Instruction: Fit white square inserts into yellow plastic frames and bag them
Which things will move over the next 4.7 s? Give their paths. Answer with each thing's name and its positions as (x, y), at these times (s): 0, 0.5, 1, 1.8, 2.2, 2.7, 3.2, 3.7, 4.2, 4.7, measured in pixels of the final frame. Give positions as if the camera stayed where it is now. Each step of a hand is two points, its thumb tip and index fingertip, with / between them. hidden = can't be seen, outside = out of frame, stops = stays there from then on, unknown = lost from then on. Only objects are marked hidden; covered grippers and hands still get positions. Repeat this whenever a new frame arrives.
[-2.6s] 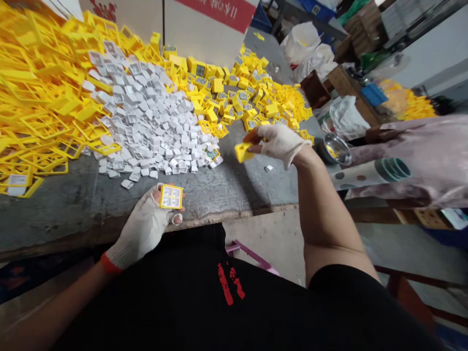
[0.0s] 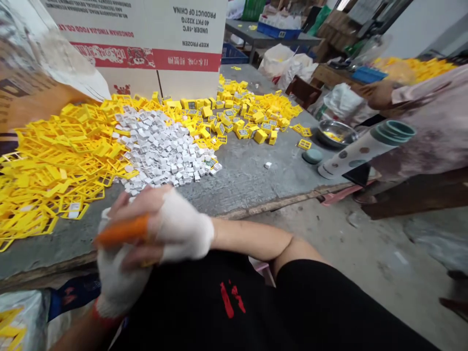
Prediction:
yellow four-slot frame: hidden (228, 140) (205, 223) (205, 222) (195, 227) (188, 213) (189, 214) (196, 223) (178, 234) (182, 235)
white square insert: hidden hidden hidden (210, 215) (199, 220) (190, 209) (190, 210) (186, 218) (182, 228) (185, 230)
white square insert: hidden hidden hidden hidden hidden (213, 173) (207, 224) stops
white square insert: hidden hidden hidden hidden hidden hidden hidden (198, 211) (173, 230) (177, 230)
right hand: (132, 243)/(122, 219) (226, 146)/(225, 139) (207, 233)/(203, 212) (208, 222)/(208, 217) (199, 224)/(194, 220) (221, 172)/(219, 170) (226, 183)/(221, 177) (196, 217)/(197, 212) (229, 213)/(222, 208) (219, 204)/(213, 197)

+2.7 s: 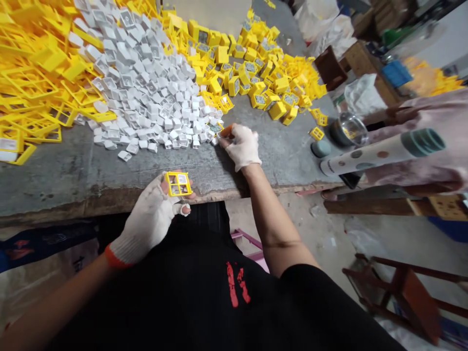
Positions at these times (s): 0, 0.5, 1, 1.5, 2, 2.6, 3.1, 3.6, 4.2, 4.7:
yellow four-slot frame: (178, 183) (178, 184) (186, 196) (162, 207) (166, 207) (167, 207) (172, 212) (153, 193) (157, 184) (161, 197)
white square insert: (182, 178) (180, 179) (175, 189) (168, 201) (171, 202) (171, 202) (163, 194) (154, 185) hidden hidden
white square insert: (222, 137) (202, 202) (202, 202) (202, 202) (202, 202) (192, 199) (167, 219) (96, 204) hidden hidden
white square insert: hidden hidden (190, 183) (156, 201) (161, 201) (161, 202) (154, 196) (146, 190) hidden hidden
left hand: (182, 178)/(178, 176) (176, 179)/(175, 177) (183, 185)/(189, 187) (159, 204)/(166, 199) (164, 208)/(168, 199) (161, 204)/(168, 198) (174, 217)/(169, 200) (147, 193)/(147, 184) (167, 198)/(151, 173) (172, 213)/(154, 190)
right hand: (222, 141)/(220, 138) (225, 155)/(220, 147) (188, 189)/(188, 183) (225, 190)/(218, 184) (212, 177)/(207, 169) (201, 192)/(194, 188) (180, 214)/(180, 208) (202, 156)/(198, 156) (160, 183)/(182, 181) (147, 207)/(182, 205)

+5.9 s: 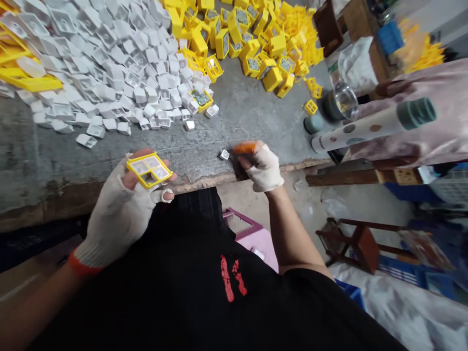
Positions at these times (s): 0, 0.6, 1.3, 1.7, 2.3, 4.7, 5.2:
yellow four-slot frame: (149, 171) (182, 183) (152, 181) (153, 181) (161, 185) hidden hidden
white square insert: (152, 162) (153, 167) (154, 173) (155, 174) (167, 178) hidden hidden
white square insert: (160, 173) (161, 177) (162, 182) (164, 182) (169, 188) hidden hidden
white square insert: (140, 167) (141, 172) (143, 178) (144, 177) (156, 178) hidden hidden
white square insert: (224, 154) (188, 188) (149, 188) (150, 187) (158, 190) hidden hidden
yellow plastic housing: (203, 100) (203, 100) (200, 101) (225, 110) (229, 136) (66, 265) hidden
yellow four-slot frame: hidden hidden hidden hidden hidden outside (24, 100)
left hand: (146, 163)/(148, 155) (183, 185)/(179, 167) (146, 177)/(149, 166) (147, 175)/(151, 165) (157, 178)/(163, 173) unknown
right hand: (235, 157)/(231, 152) (195, 197)/(188, 188) (197, 112)/(201, 96) (225, 110)/(224, 96) (239, 137)/(233, 127) outside (49, 114)/(69, 116)

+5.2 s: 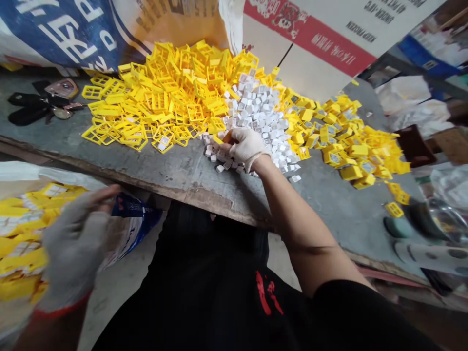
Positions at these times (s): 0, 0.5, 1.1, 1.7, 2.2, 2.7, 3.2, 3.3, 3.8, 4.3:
yellow four-slot frame: (220, 139) (259, 204) (270, 205) (276, 212) (279, 210) (271, 215) (273, 215) (276, 216) (269, 209) (268, 212)
white square insert: hidden hidden (275, 177) (254, 211) (253, 210) (251, 214) (253, 213) (257, 214) (248, 210) (249, 213)
white square insert: hidden hidden hidden hidden (293, 173) (274, 196) (278, 203) (275, 215) (255, 212) (256, 215)
white square insert: hidden hidden hidden hidden hidden hidden hidden hidden (287, 177) (288, 196)
left hand: (132, 199)/(135, 190) (248, 191)/(254, 191) (256, 193)/(251, 193) (264, 204)/(257, 199) (263, 203)/(253, 196) (259, 206)/(255, 201) (259, 201)/(257, 204) (264, 203)/(259, 205) (254, 198)/(249, 197) (258, 201)/(251, 202)
right hand: (216, 145)/(221, 148) (246, 216)/(248, 215) (275, 182)/(274, 173) (256, 226)/(245, 219) (289, 176)/(292, 172) (280, 200)/(272, 190) (271, 203)/(272, 200) (273, 216)/(269, 210) (279, 181)/(278, 175) (288, 201)/(283, 188)

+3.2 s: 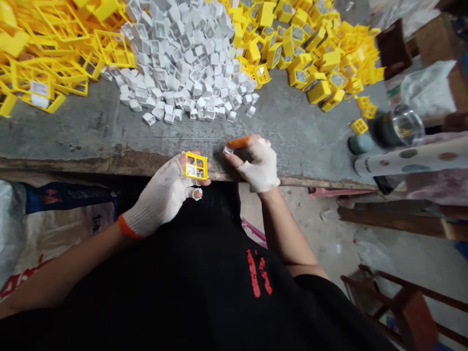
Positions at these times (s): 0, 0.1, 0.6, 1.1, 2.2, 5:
yellow four-slot frame: (196, 166) (198, 165) (187, 159) (188, 163) (201, 166) (185, 136)
white square insert: (190, 170) (193, 170) (183, 167) (186, 170) (189, 177) (170, 163)
white square insert: (228, 151) (217, 165) (192, 168) (195, 171) (198, 183) (180, 166)
white square insert: hidden hidden (238, 118) (229, 138) (203, 173) (184, 156)
left hand: (191, 153)/(196, 158) (195, 154)/(197, 158) (184, 150)/(186, 152) (190, 154)/(189, 157) (202, 169)/(202, 171) (190, 150)/(183, 153)
right hand: (218, 153)/(222, 150) (212, 166)/(213, 161) (230, 126)/(228, 118) (225, 143)/(226, 130) (225, 178)/(209, 171) unknown

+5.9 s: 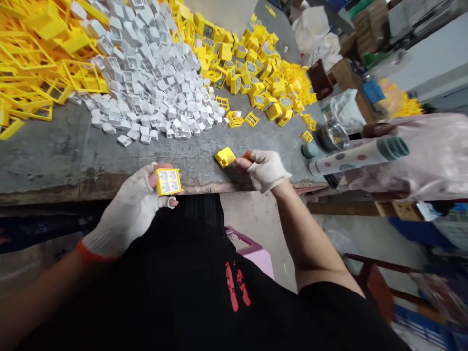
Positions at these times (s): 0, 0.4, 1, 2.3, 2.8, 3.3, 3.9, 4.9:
yellow four-slot frame: (169, 181) (176, 188) (166, 194) hidden hidden hidden hidden hidden
white square insert: (174, 185) (181, 193) hidden hidden hidden hidden hidden hidden
white square insert: (173, 175) (181, 182) hidden hidden hidden hidden hidden hidden
yellow plastic housing: (225, 157) (216, 158) (178, 192) hidden hidden hidden hidden hidden
yellow four-slot frame: (234, 119) (234, 119) (234, 119) (234, 119) (234, 119) (218, 129) (153, 185) (89, 198)
white square insert: hidden hidden hidden hidden hidden hidden (166, 175) (103, 188)
left hand: (166, 171)/(165, 170) (170, 178)/(173, 172) (175, 188)/(177, 174) unknown
right hand: (230, 159)/(236, 164) (211, 171)/(205, 151) (174, 212)/(166, 183) unknown

